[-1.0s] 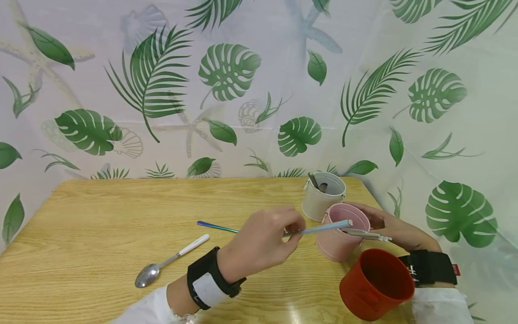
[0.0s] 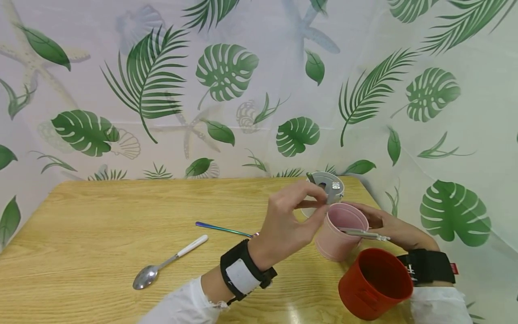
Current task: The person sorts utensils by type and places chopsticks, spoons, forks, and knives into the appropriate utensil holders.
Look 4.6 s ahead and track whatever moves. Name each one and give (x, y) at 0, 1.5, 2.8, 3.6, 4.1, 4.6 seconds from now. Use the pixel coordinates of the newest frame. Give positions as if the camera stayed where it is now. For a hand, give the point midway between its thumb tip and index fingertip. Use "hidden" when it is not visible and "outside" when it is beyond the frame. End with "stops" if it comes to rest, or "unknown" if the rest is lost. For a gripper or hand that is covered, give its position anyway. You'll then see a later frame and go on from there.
light blue pen: (331, 199) (344, 228) (354, 232) stops
left hand: (330, 201) (340, 222) (314, 224) (206, 205) (188, 200) (185, 198)
right hand: (353, 215) (353, 214) (353, 215) (353, 216) (356, 215) (393, 228)

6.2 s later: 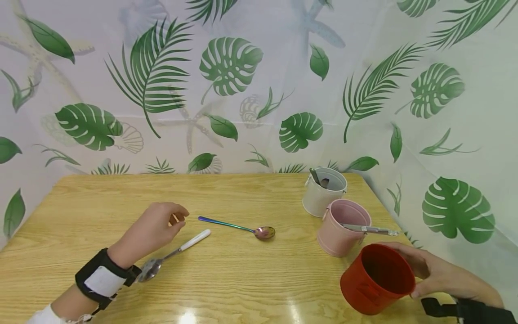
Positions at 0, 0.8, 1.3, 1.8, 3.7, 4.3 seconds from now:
white-handled steel spoon: (173, 253) (200, 237) (202, 237) (210, 226) (384, 262) (382, 273)
left hand: (201, 216) (213, 233) (213, 232) (226, 223) (390, 253) (386, 267)

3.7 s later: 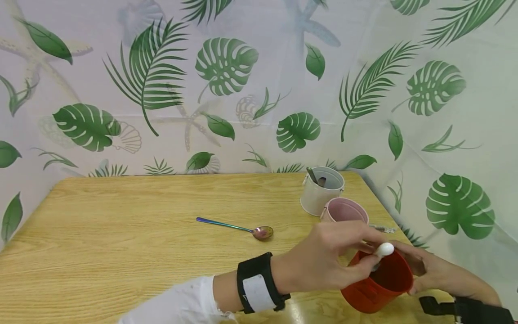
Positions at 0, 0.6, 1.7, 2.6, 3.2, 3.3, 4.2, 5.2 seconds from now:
white-handled steel spoon: (378, 258) (378, 271) (369, 276) stops
iridescent long metal spoon: (235, 227) (235, 227) (235, 227) (235, 227) (235, 227) (235, 227) (237, 225) (242, 215)
left hand: (383, 248) (381, 264) (373, 275) (288, 213) (254, 211) (251, 216) (249, 223) (256, 214)

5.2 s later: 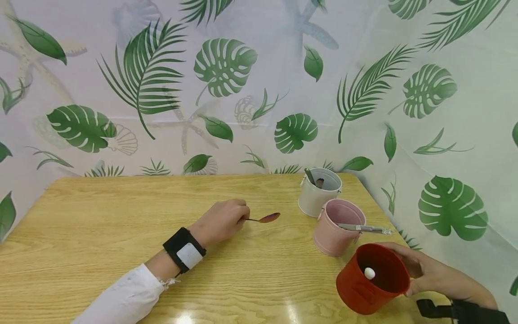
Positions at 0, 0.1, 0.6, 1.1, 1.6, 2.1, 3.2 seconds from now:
iridescent long metal spoon: (249, 220) (252, 218) (282, 211) (317, 226) (346, 241) (362, 249) (362, 279)
left hand: (255, 216) (258, 215) (285, 214) (317, 223) (355, 244) (369, 250) (363, 269)

